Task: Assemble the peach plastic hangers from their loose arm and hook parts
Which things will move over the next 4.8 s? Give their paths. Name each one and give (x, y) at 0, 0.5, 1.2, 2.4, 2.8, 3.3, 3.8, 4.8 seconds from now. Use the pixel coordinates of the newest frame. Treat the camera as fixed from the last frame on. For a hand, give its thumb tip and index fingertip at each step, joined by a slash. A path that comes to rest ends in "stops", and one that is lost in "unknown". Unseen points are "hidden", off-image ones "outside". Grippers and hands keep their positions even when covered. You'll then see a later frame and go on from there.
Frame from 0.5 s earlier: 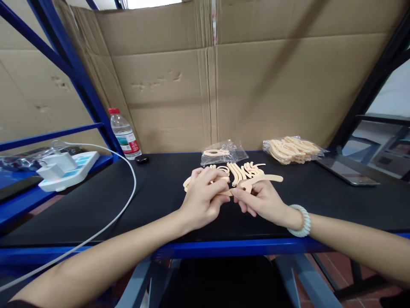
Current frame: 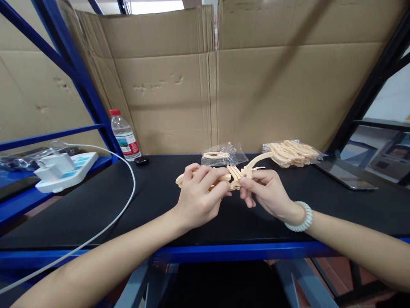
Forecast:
peach plastic hanger arm: (254, 162) (267, 169) (304, 245) hidden hidden hidden hidden hidden
peach hanger section with hook: (208, 179) (205, 181) (212, 182) (222, 177) (225, 178) (217, 171) (220, 178) (196, 163)
peach curved hanger link: hidden hidden hidden hidden hidden (246, 159) (256, 162) (251, 162)
left hand: (226, 187)/(226, 189) (226, 190)/(229, 193) (225, 190)/(224, 196) (217, 184)/(228, 184) (217, 179)/(220, 175) (211, 165)/(206, 160) (219, 175)/(213, 167) (200, 156)/(196, 158)
right hand: (242, 181)/(244, 194) (248, 184)/(244, 196) (257, 211)/(249, 211) (246, 163)/(242, 163) (235, 180)/(236, 181) (245, 166)/(251, 143) (239, 180)/(238, 183) (252, 166)/(248, 164)

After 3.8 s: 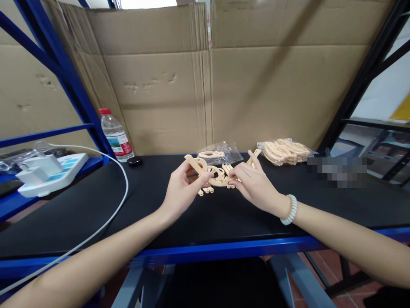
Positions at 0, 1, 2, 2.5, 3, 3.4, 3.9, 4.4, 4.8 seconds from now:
peach hanger section with hook: (215, 178) (190, 163) (212, 182) (219, 187) (218, 185) (214, 192) (203, 218) (179, 248) (171, 232)
left hand: (213, 174)/(207, 167) (194, 156)/(190, 158) (216, 176)/(215, 172) (223, 185)/(222, 175) (219, 181)/(223, 174) (220, 181)/(220, 174) (218, 186)/(221, 180) (212, 193)/(216, 193) (208, 174)/(202, 186)
right hand: (233, 180)/(232, 182) (245, 165)/(241, 163) (225, 186)/(219, 172) (222, 181)/(226, 185) (224, 183)/(226, 179) (224, 178)/(223, 179) (223, 184)/(224, 194) (224, 193)/(228, 202) (251, 159)/(247, 163)

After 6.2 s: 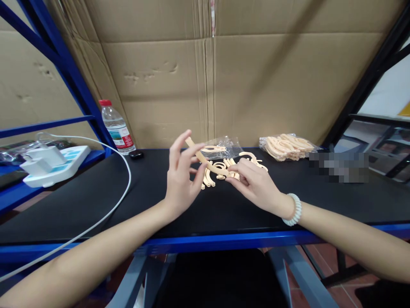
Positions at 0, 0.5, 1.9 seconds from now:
peach hanger section with hook: (218, 170) (222, 179) (246, 157)
left hand: (208, 166)/(206, 149) (219, 182)/(217, 181) (187, 180)/(194, 183)
right hand: (230, 178)/(227, 174) (227, 185)/(226, 179) (240, 161)/(236, 163)

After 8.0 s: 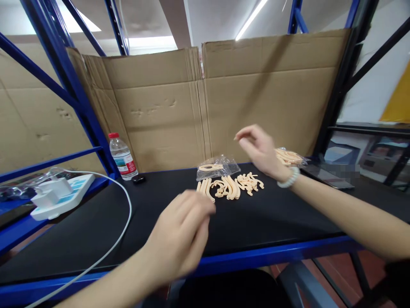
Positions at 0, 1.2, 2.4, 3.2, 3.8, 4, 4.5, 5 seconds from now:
folded peach plastic hanger: (210, 167) (224, 163) (217, 186) (209, 176) (209, 179) (204, 181) (216, 181) (212, 184)

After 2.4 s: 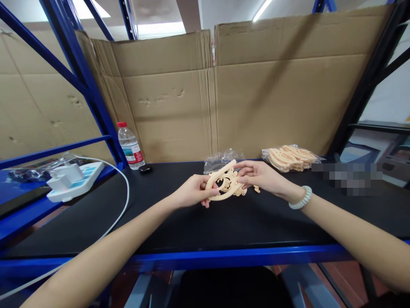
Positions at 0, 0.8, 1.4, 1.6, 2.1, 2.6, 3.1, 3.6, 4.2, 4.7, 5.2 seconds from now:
folded peach plastic hanger: (222, 181) (214, 170) (214, 173) (209, 174) (221, 176) (217, 178) (211, 176) (204, 172) (205, 173) (213, 177) (204, 177)
left hand: (222, 193)/(219, 193) (197, 163)/(183, 144) (198, 163)/(198, 160) (198, 166)/(194, 155) (222, 189)/(223, 183) (220, 189)/(221, 187) (221, 189)/(224, 190) (218, 189)/(227, 192) (219, 190)/(226, 193) (218, 184)/(219, 176) (221, 186)/(221, 187)
right hand: (237, 182)/(232, 171) (244, 165)/(249, 163) (238, 173)/(238, 173) (236, 178)/(238, 179) (233, 185)/(236, 185) (230, 189)/(234, 190) (229, 189)/(233, 191) (227, 194)/(227, 194) (226, 197)/(225, 198) (232, 186)/(231, 188) (230, 188)/(229, 190)

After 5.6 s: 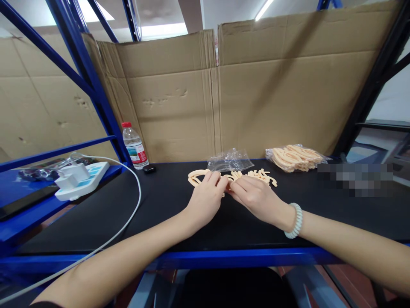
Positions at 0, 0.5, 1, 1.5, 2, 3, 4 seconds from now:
folded peach plastic hanger: (206, 176) (204, 172) (208, 170) (201, 166) (204, 168) (204, 170) (229, 179)
peach curved hanger piece: hidden hidden hidden (251, 165) (267, 165) (261, 162) hidden
left hand: (223, 186)/(224, 189) (221, 185)/(227, 190) (224, 191)/(227, 195) (220, 182)/(222, 184) (221, 186)/(224, 189) (222, 186)/(226, 189) (225, 183)/(223, 167)
right hand: (233, 188)/(235, 193) (232, 193)/(231, 193) (234, 196)/(240, 201) (250, 166)/(241, 162) (262, 162)/(255, 158) (261, 162)/(269, 161) (241, 180)/(234, 173)

